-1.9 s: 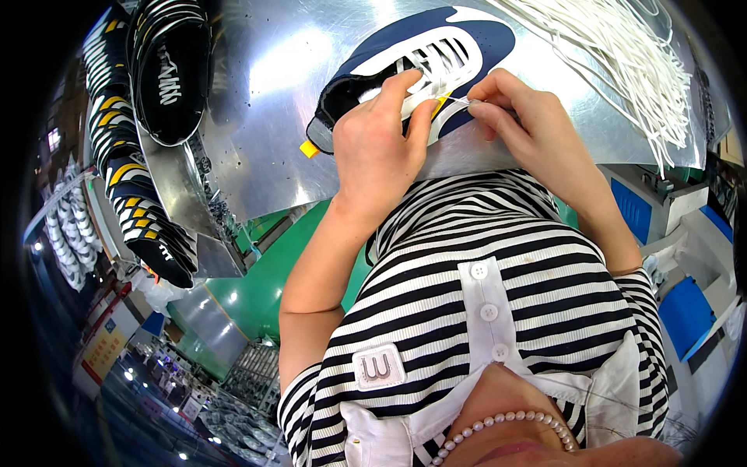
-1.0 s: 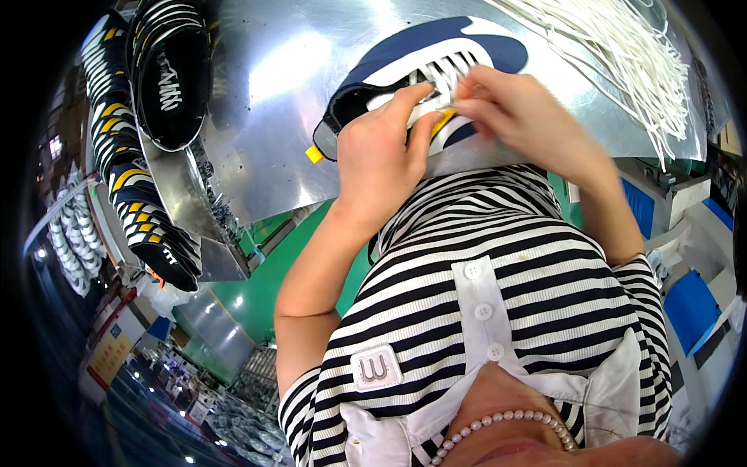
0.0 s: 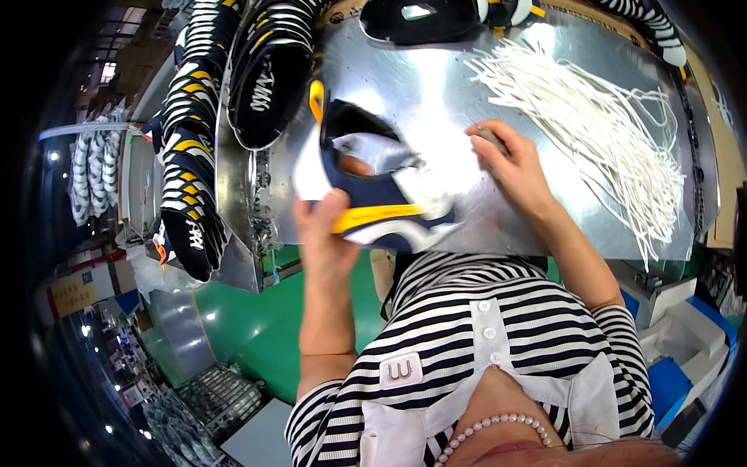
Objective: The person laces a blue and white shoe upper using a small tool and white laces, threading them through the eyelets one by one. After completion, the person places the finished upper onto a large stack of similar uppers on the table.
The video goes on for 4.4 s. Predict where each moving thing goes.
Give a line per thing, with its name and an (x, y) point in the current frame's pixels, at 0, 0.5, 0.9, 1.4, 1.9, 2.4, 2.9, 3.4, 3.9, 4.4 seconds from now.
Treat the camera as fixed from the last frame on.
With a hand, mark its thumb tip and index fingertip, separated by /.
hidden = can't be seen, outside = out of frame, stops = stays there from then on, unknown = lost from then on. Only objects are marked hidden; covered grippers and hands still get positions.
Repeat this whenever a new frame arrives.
blue and white shoe upper: (373, 181) (267, 123) stops
blue and white shoe upper: (423, 20) (423, 20) (413, 14) (420, 178) (425, 182) (443, 170) (451, 163) (446, 161) (447, 162) (432, 166)
small lacing awl: (491, 139) (533, 84) (536, 83) (578, 103) (496, 156) (507, 140) (516, 167) (514, 178) (520, 174) (508, 172)
white shoelace: hidden hidden hidden (583, 172) (490, 200) (510, 206) (506, 202) (505, 208) (501, 203) (489, 207)
left hand: (336, 187)/(345, 163) (316, 92)/(280, 87) (482, 25)/(464, 12) (347, 190)/(369, 180) (449, 176)/(433, 177) (477, 141)/(482, 164) (482, 149)/(500, 158) (487, 165)/(486, 154) (488, 163)/(488, 160) (468, 173)/(472, 168)
right hand: (486, 138)/(482, 131) (524, 85)/(525, 78) (522, 83)/(524, 80) (577, 121)/(555, 111) (482, 154)/(487, 134) (490, 141)/(497, 119) (498, 168)/(508, 150) (496, 181)/(509, 163) (514, 178)/(516, 171) (512, 172)/(517, 156)

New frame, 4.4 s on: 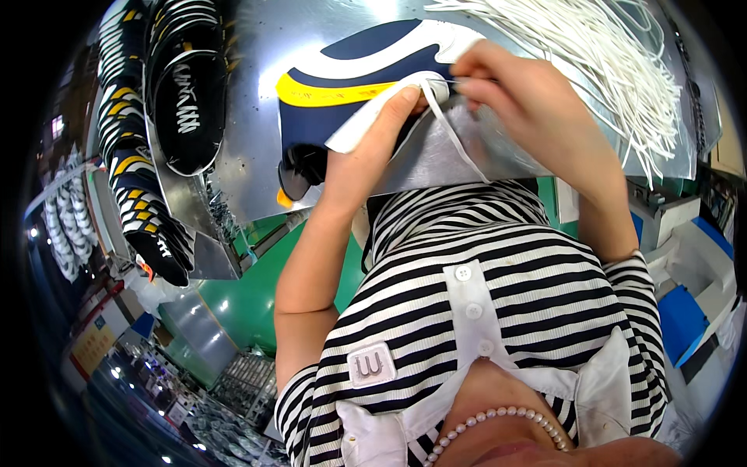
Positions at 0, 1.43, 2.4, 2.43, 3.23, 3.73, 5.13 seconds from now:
blue and white shoe upper: (373, 96) (378, 83) (365, 87) (363, 88) (369, 82) (387, 82) (375, 123)
small lacing awl: (463, 82) (522, 82) (430, 25) (428, 25) (442, 81) hidden (480, 65)
white shoelace: (448, 128) (466, 107) (413, 63) (412, 63) (409, 47) (420, 46) (446, 143)
left hand: (410, 93)/(417, 86) (382, 106)/(381, 81) (384, 84)/(369, 75) (388, 83)/(371, 75) (403, 69)/(388, 79) (416, 91)/(418, 70) (411, 120)/(416, 127)
right hand: (469, 82)/(472, 61) (488, 94)/(479, 85) (404, 41)/(400, 41) (400, 39)/(397, 40) (439, 84)/(443, 79) (444, 93)/(447, 80) (436, 94)/(456, 47)

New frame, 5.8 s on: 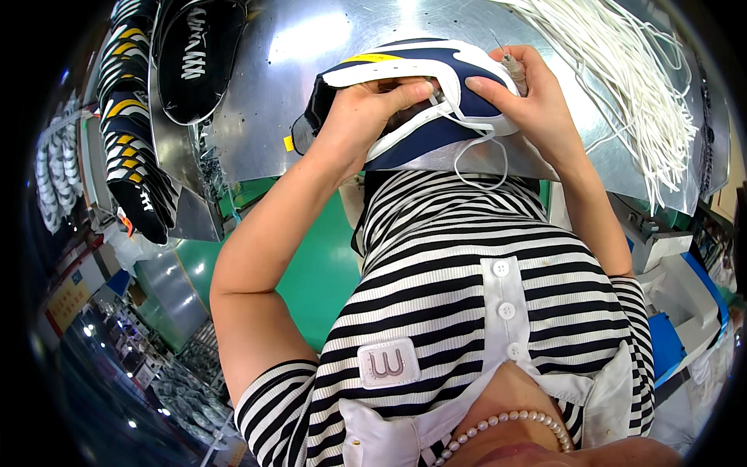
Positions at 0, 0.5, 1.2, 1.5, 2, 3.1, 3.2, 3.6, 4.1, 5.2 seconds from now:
blue and white shoe upper: (409, 103) (442, 69) (430, 46) (430, 42) (440, 33) (459, 34) (459, 34) (428, 53) (436, 55) (447, 63)
small lacing awl: (515, 72) (564, 65) (548, 52) (512, 45) (530, 7) (523, 25) (509, 23) (480, 36) (488, 43) (492, 31)
white shoelace: (473, 133) (326, 74) (436, 36) (440, 30) (434, 20) (494, 47) (484, 51) (473, 76) (473, 78) (489, 92)
left hand: (433, 86)/(430, 83) (177, 100)/(176, 99) (403, 31)/(398, 30) (410, 28)/(402, 30) (380, 18)/(393, 18) (450, 16)/outside (424, 48)/(407, 20) (438, 26)/(432, 44) (444, 40)/(439, 39) (461, 74)/(459, 68)
right hand: (471, 84)/(488, 61) (527, 66)/(531, 47) (522, 43)/(542, 27) (488, 46)/(486, 33) (509, 5)/outside (495, 21)/(486, 19) (482, 18)/(476, 12) (459, 38)/(467, 19) (483, 44)/(483, 40) (493, 32)/(482, 22)

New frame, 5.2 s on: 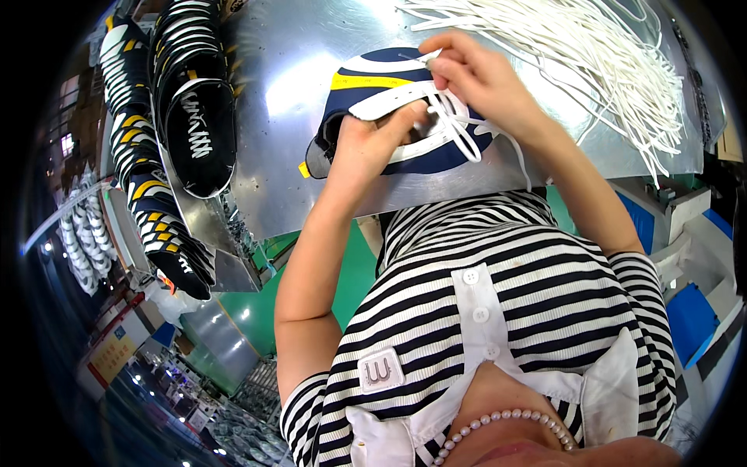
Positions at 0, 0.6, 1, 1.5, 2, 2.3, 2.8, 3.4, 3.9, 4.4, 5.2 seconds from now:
blue and white shoe upper: (403, 112) (398, 118) (396, 125) (401, 121) (397, 122) (381, 130) (398, 119) (417, 127) (385, 143) (385, 140) (397, 121)
small lacing awl: (437, 63) (440, 90) (443, 108) (445, 130) (442, 133) (426, 126) (470, 119) (448, 103) (430, 92) (432, 115) (478, 106)
white shoelace: (453, 121) (293, 136) (443, 111) (428, 114) (426, 117) (408, 109) (423, 121) (454, 120) (426, 133) (429, 136) (425, 117)
left hand: (423, 113)/(422, 105) (117, 344)/(116, 312) (417, 145)/(404, 144) (414, 133)/(382, 121) (422, 137)/(393, 124) (409, 139)/(393, 127) (409, 148)/(403, 140) (430, 162)/(423, 140) (408, 118)/(378, 96) (403, 122)/(377, 96) (392, 137)/(362, 105)
right hand: (436, 65)/(426, 56) (430, 55)/(434, 35) (444, 51)/(432, 37) (448, 132)/(439, 106) (443, 133)/(439, 108) (426, 121)/(425, 104) (451, 131)/(441, 114) (543, 3)/outside (408, 106)/(403, 96) (431, 117)/(430, 99) (460, 133)/(469, 101)

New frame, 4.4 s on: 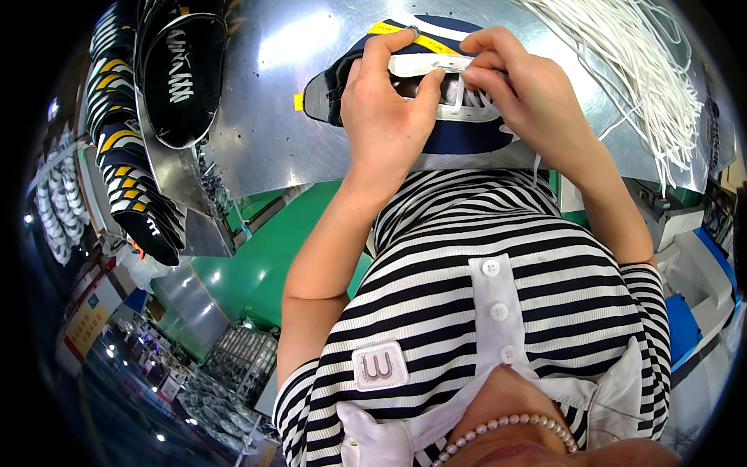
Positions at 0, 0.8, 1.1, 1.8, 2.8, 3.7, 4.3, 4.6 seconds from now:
blue and white shoe upper: (414, 86) (428, 71) (426, 48) (425, 22) (420, 48) (435, 61) (424, 65) (441, 68)
small lacing awl: (470, 71) (519, 74) (529, 99) (504, 134) (512, 62) (478, 75) (471, 59) (472, 51)
white shoelace: (461, 93) (458, 72) (464, 49) (474, 58) (467, 33) (478, 54) (465, 97) (464, 91)
left hand: (431, 74)/(406, 39) (426, 83)/(390, 44) (450, 79)/(437, 52) (454, 61)/(442, 31) (466, 72)/(435, 57) (462, 93)/(451, 79) (447, 102)/(450, 96) (460, 106)/(456, 89)
right hand: (468, 73)/(471, 53) (494, 98)/(510, 66) (517, 116)/(513, 98) (479, 148)/(473, 143) (512, 60)/(513, 56) (469, 82)/(481, 73) (460, 75)/(463, 57) unknown

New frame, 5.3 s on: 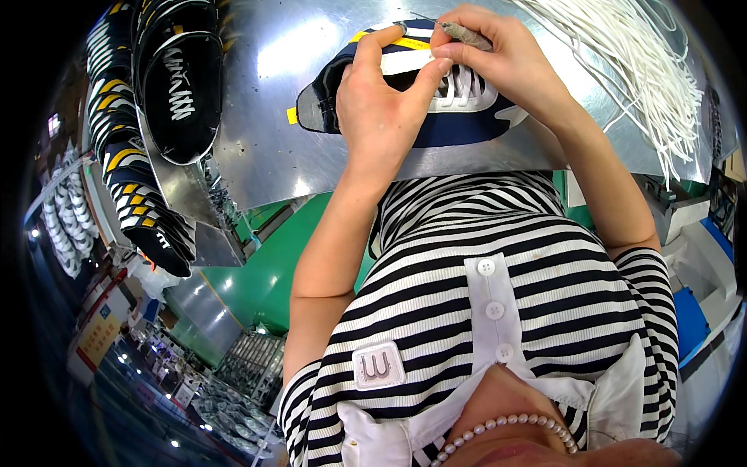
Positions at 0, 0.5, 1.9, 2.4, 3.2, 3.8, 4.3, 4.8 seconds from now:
small lacing awl: (466, 35) (472, 61) (451, 70) (518, 104) (463, 85) (462, 100) (486, 36) (484, 31)
white shoelace: (458, 82) (456, 82) (440, 94) (438, 70) (431, 65) (448, 75) stops
left hand: (443, 66)/(397, 39) (437, 70)/(400, 38) (420, 68)/(402, 34) (404, 103)/(382, 67) (424, 95)/(403, 79) (434, 112)/(428, 90) (430, 129)/(415, 111) (411, 140)/(399, 113)
right hand: (444, 49)/(440, 42) (472, 66)/(480, 61) (445, 87)/(433, 78) (478, 110)/(475, 101) (449, 97)/(453, 86) (464, 100)/(469, 99) (468, 41)/(470, 24) (467, 35)/(472, 23)

